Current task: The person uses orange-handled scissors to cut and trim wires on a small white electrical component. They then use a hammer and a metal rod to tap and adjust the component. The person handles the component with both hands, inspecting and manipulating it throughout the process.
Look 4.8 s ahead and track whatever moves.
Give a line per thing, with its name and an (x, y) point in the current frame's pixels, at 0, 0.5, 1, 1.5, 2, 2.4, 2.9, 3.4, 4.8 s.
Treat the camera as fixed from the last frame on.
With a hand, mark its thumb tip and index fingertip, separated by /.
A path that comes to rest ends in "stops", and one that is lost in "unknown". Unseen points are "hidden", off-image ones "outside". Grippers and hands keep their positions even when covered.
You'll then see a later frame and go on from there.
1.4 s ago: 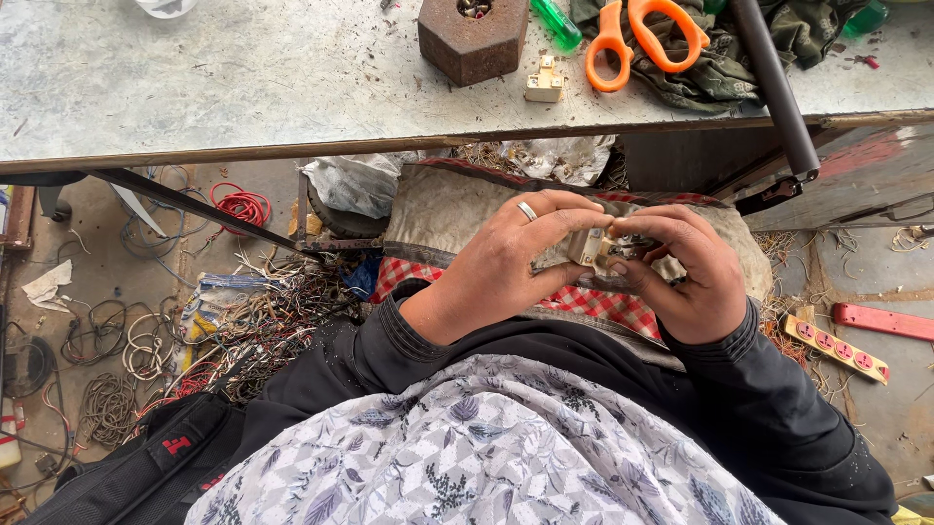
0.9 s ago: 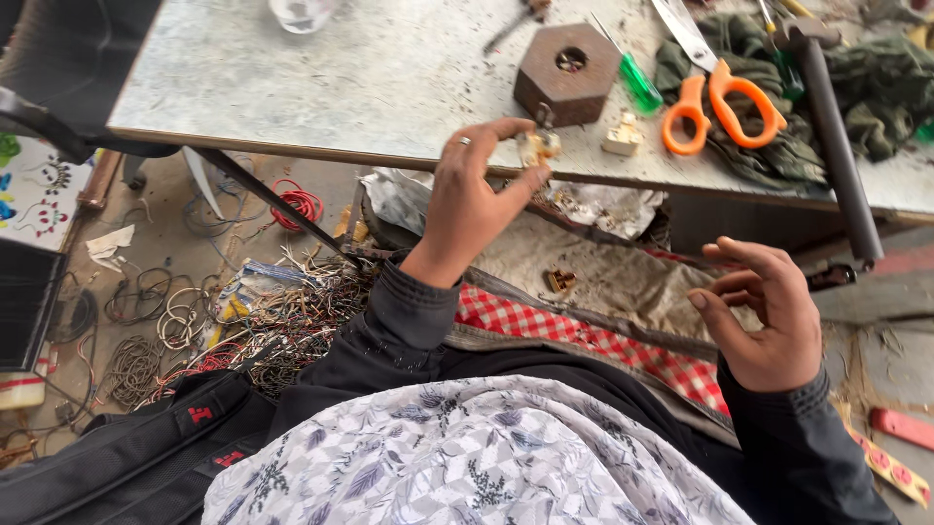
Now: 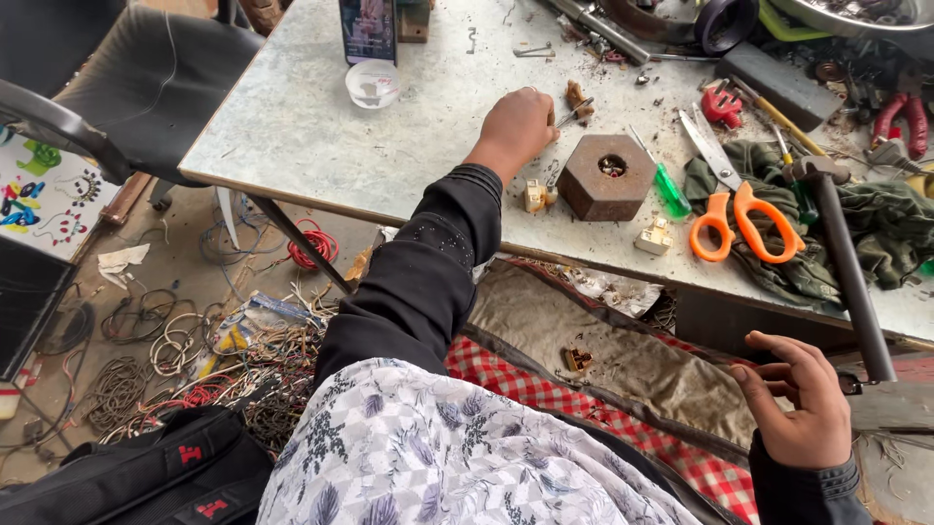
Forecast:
claw hammer: (842, 255) (842, 255) (818, 224) (911, 204) (719, 207) (609, 138) (670, 206) (694, 255) (727, 285)
thin metal rod: (565, 118) (519, 77) (527, 143) (536, 152) (545, 155) (544, 154) (546, 162) (538, 168) (515, 142)
left hand: (552, 131)/(541, 124) (522, 116)/(523, 105) (529, 169)/(533, 159) (534, 175)/(536, 166) (542, 179)/(541, 169) (540, 183)/(537, 172) (543, 187)/(543, 179) (538, 187)/(540, 180) (515, 144)/(527, 125)
right hand: (740, 371)/(756, 337) (800, 326)/(824, 310) (815, 254)/(838, 241) (883, 240)/(890, 228) (714, 247)/(741, 174) (647, 172)/(652, 95) (667, 251)/(705, 169) (686, 297)/(712, 235) (708, 313)/(734, 271)

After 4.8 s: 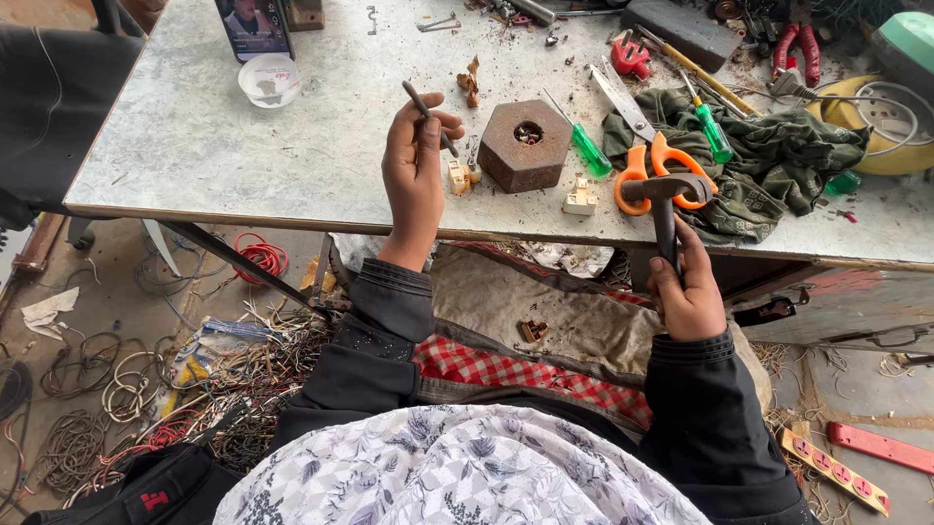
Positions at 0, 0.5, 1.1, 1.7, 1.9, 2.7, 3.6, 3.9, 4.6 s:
small white electrical component: (463, 176) (463, 176) (463, 176) (463, 176) (463, 176) (463, 176) (577, 313) (575, 316) (369, 193)
claw hammer: (665, 230) (666, 231) (600, 176) (568, 31) (501, 147) (746, 157) (760, 211) stops
thin metal rod: (430, 120) (441, 123) (452, 122) (465, 121) (464, 124) (460, 134) (425, 160) stops
left hand: (432, 121)/(441, 100) (447, 126)/(455, 109) (456, 133)/(463, 119) (467, 131)/(472, 118) (482, 144)/(481, 130) (447, 133)/(436, 110) (544, 306)/(583, 310) (552, 320)/(579, 308) (325, 206)/(352, 194)
right hand: (654, 261)/(672, 216) (653, 261)/(673, 217) (613, 216)/(625, 141) (568, 120)/(569, 31) (520, 178)/(483, 113) (743, 192)/(748, 148) (602, 364)/(618, 338) (606, 357)/(609, 332) (484, 220)/(466, 200)

